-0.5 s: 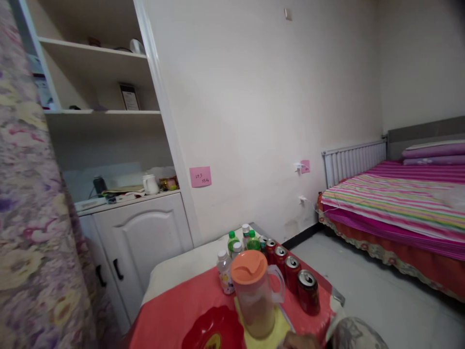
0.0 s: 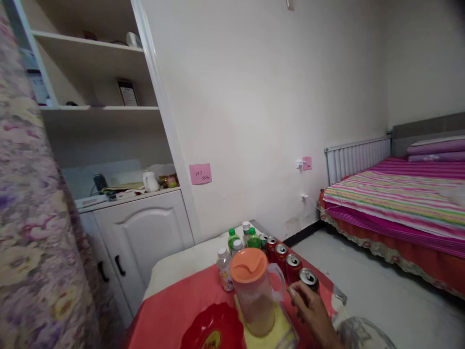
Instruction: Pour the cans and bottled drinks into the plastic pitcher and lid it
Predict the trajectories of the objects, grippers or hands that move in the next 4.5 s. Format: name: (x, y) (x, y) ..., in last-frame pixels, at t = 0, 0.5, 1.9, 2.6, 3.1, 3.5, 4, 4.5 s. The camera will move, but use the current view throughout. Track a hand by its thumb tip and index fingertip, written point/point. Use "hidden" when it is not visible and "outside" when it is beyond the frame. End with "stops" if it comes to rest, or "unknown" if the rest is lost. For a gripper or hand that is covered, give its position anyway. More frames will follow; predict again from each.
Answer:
orange pitcher lid: (248, 265) (248, 265) (256, 266) (255, 267) (257, 266) (257, 266) (255, 267) (249, 254)
right hand: (290, 289)/(288, 299) (285, 280)/(282, 280) (270, 298)/(281, 294) (270, 299)/(280, 294) (270, 299)/(276, 292) (270, 299)/(279, 295) (270, 301)/(273, 291) (270, 300)/(277, 295)

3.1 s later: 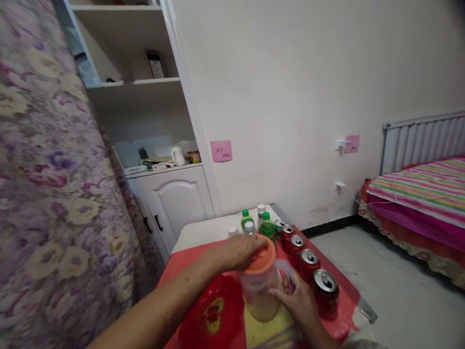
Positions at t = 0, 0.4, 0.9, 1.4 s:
orange pitcher lid: (259, 254) (259, 255) (258, 254) (252, 241)
left hand: (253, 258)/(263, 254) (257, 259)/(265, 259) (257, 256)/(262, 253) (250, 234)/(252, 229)

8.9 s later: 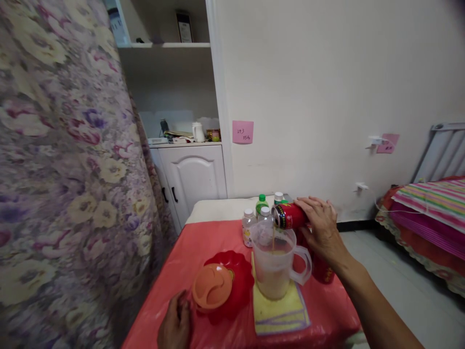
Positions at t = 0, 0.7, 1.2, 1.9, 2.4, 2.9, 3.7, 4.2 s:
red drink can: (291, 215) (292, 215) (295, 215) (299, 212) (300, 212) (298, 213) (296, 208) (294, 204)
right hand: (305, 221)/(294, 203) (306, 219)/(295, 202) (311, 220)/(297, 201) (311, 217)/(298, 200) (309, 216)/(299, 199) (307, 218)/(297, 200) (308, 213)/(293, 199) (306, 207)/(289, 192)

